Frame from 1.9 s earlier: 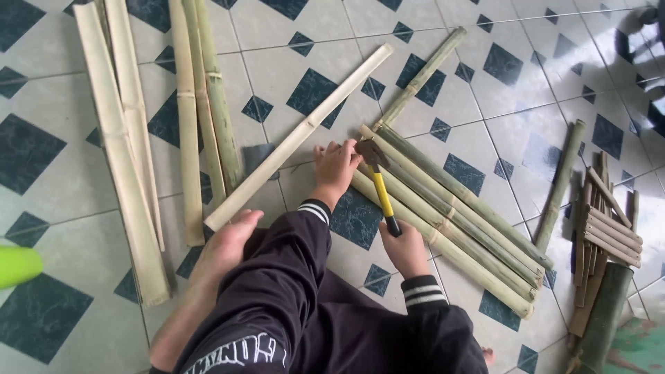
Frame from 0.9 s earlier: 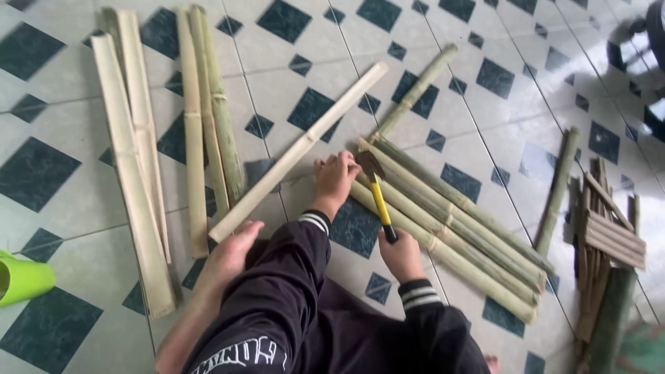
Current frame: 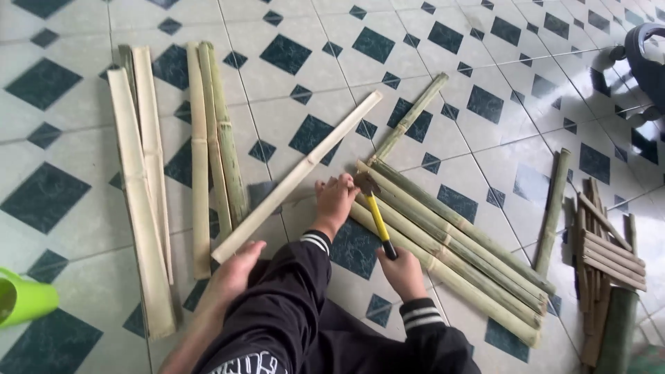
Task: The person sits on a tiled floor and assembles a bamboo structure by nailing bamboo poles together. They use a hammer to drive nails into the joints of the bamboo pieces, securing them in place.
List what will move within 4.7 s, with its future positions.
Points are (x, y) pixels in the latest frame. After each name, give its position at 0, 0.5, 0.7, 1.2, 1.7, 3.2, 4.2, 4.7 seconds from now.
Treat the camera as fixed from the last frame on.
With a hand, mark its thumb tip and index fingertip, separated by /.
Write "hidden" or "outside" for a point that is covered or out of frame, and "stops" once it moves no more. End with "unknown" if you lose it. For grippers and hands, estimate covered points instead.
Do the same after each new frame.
claw hammer with yellow and black handle: (378, 220) (433, 193) (455, 189) (479, 189) (451, 194) (432, 195) stops
left hand: (358, 190)/(350, 183) (357, 187)/(352, 185) (353, 185)/(348, 184) (333, 178)/(342, 173) (338, 170)/(345, 171) (344, 151)/(327, 165) (353, 154)/(334, 169) (352, 153)/(341, 169)
right hand: (379, 252)/(386, 263) (422, 215)/(422, 229) (442, 211)/(442, 226) (458, 192)/(456, 211) (434, 189)/(440, 202) (422, 191)/(424, 200) stops

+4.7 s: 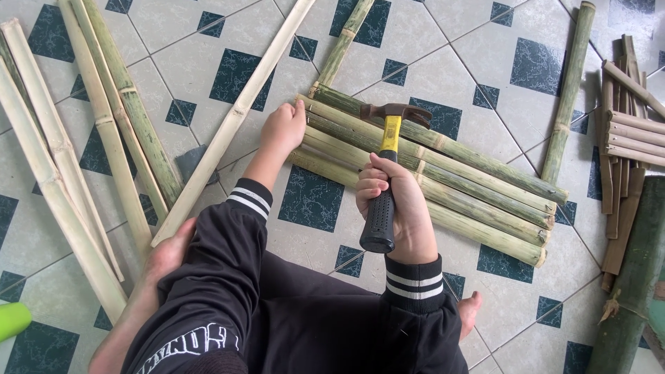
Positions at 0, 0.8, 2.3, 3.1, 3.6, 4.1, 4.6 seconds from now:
claw hammer with yellow and black handle: (389, 155) (391, 158) (390, 158) (390, 164) (388, 162) (404, 154) (459, 154)
long pale bamboo slat: (238, 111) (238, 111) (238, 111) (283, 89) (254, 122) stops
nailed bamboo slat panel: (423, 163) (423, 163) (423, 163) (423, 163) (423, 163) (424, 161) (418, 176)
left hand: (302, 104)/(300, 124) (295, 134)/(289, 133) (288, 102)/(269, 88) (273, 114)/(265, 106) (378, 137)/(383, 110) (368, 109)/(364, 90) (363, 146)/(351, 123)
right hand: (376, 152)/(379, 164) (378, 154)/(380, 164) (378, 161)/(380, 164) (375, 162)/(384, 170) (373, 159)/(382, 168) (393, 150)/(397, 154) (449, 150)/(450, 150)

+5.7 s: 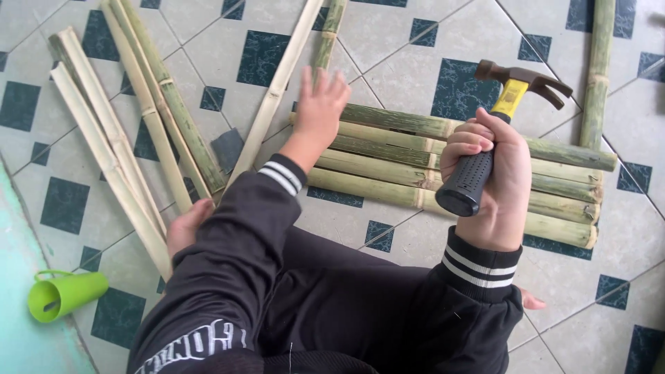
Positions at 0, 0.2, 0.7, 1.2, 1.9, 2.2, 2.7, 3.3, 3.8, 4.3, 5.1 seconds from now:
claw hammer with yellow and black handle: (496, 122) (491, 121) (479, 125) (470, 127) (463, 122) (457, 122) (453, 118) (468, 110) (449, 107) (459, 110) (450, 117)
long pale bamboo slat: (274, 93) (274, 93) (274, 93) (271, 84) (297, 87) (381, 110) (436, 124) (424, 91) (456, 95) (444, 109) (468, 114)
left hand: (330, 108)/(342, 90) (260, 131)/(265, 111) (252, 173)/(233, 169) (245, 155)/(229, 150) (268, 128)/(256, 122) (311, 149)/(306, 148) (355, 164)/(343, 160) (351, 121)/(332, 114) (382, 63)/(367, 70) (365, 84)/(363, 87) (393, 98)/(385, 95)
right hand: (484, 107)/(488, 124) (483, 103)/(488, 121) (470, 110)/(481, 127) (461, 111)/(473, 129) (452, 109)/(465, 129) (444, 113)/(455, 129) (436, 106)/(442, 121) (450, 98)/(453, 113) (436, 102)/(437, 110) (445, 105)/(448, 110) (437, 109)/(442, 120)

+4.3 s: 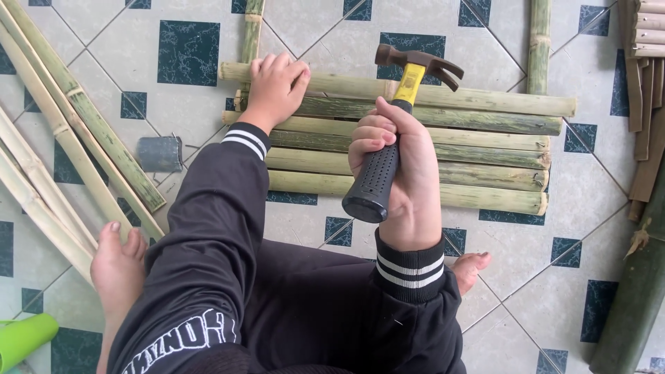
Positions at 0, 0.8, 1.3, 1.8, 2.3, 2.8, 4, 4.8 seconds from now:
claw hammer with yellow and black handle: (400, 108) (392, 116) (390, 119) (381, 123) (377, 122) (371, 123) (361, 144) (328, 152)
long pale bamboo slat: (397, 90) (420, 96) (412, 99) (404, 99) (398, 98) (396, 98) (391, 110) (391, 110)
left hand: (305, 72)/(305, 75) (337, 86)/(330, 82) (320, 80)/(312, 90) (317, 79)/(308, 91) (309, 76)/(303, 87) (296, 78)/(295, 82) (201, 210)/(194, 214) (270, 217)/(262, 216)
right hand: (384, 103)/(388, 109) (376, 108)/(383, 121) (375, 112)/(381, 123) (367, 115)/(372, 127) (360, 115)/(367, 125) (355, 117)/(357, 122) (342, 132)/(355, 141) (314, 142)/(328, 156)

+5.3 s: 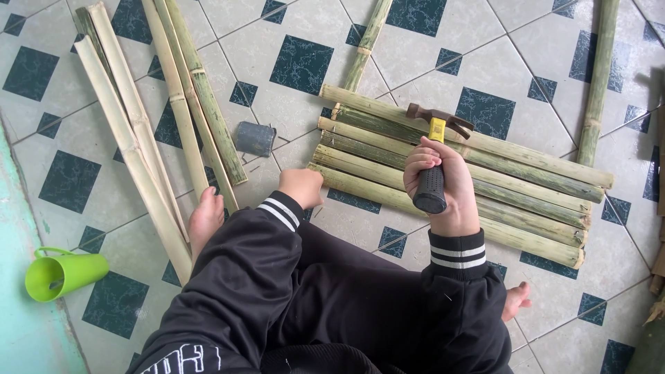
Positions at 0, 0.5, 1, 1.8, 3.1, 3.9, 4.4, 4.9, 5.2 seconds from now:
left hand: (319, 198)/(311, 193) (299, 178)/(296, 185) (284, 143)/(288, 141) (281, 135)/(280, 136) (407, 210)/(423, 200) (411, 214)/(411, 205) (415, 230)/(411, 204) (417, 216)/(422, 211) (380, 171)/(389, 153)
right hand: (424, 136)/(436, 148) (428, 137)/(438, 149) (430, 138)/(440, 150) (425, 139)/(435, 150) (425, 140)/(437, 152) (423, 140)/(433, 153) (424, 143)/(435, 154) (425, 144)/(437, 156) (434, 144)/(445, 158)

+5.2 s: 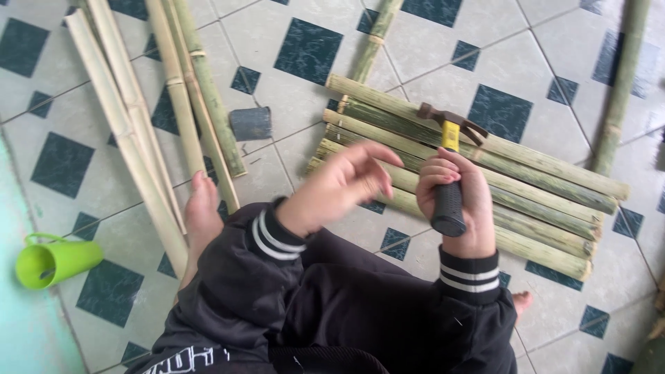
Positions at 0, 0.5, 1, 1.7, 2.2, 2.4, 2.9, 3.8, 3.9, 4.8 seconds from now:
small grey magnet block: (250, 124) (250, 124) (250, 124) (250, 124) (250, 124) (250, 124) (278, 111) (267, 131) (268, 134) (273, 142)
left hand: (387, 175)/(399, 157) (260, 165)/(258, 169) (253, 131)/(253, 134) (274, 118)/(270, 116) (274, 107)/(269, 111) (274, 105)/(269, 108) (275, 101)/(269, 102) (262, 107)/(261, 110) (260, 107)/(260, 109) (265, 117)/(265, 120)

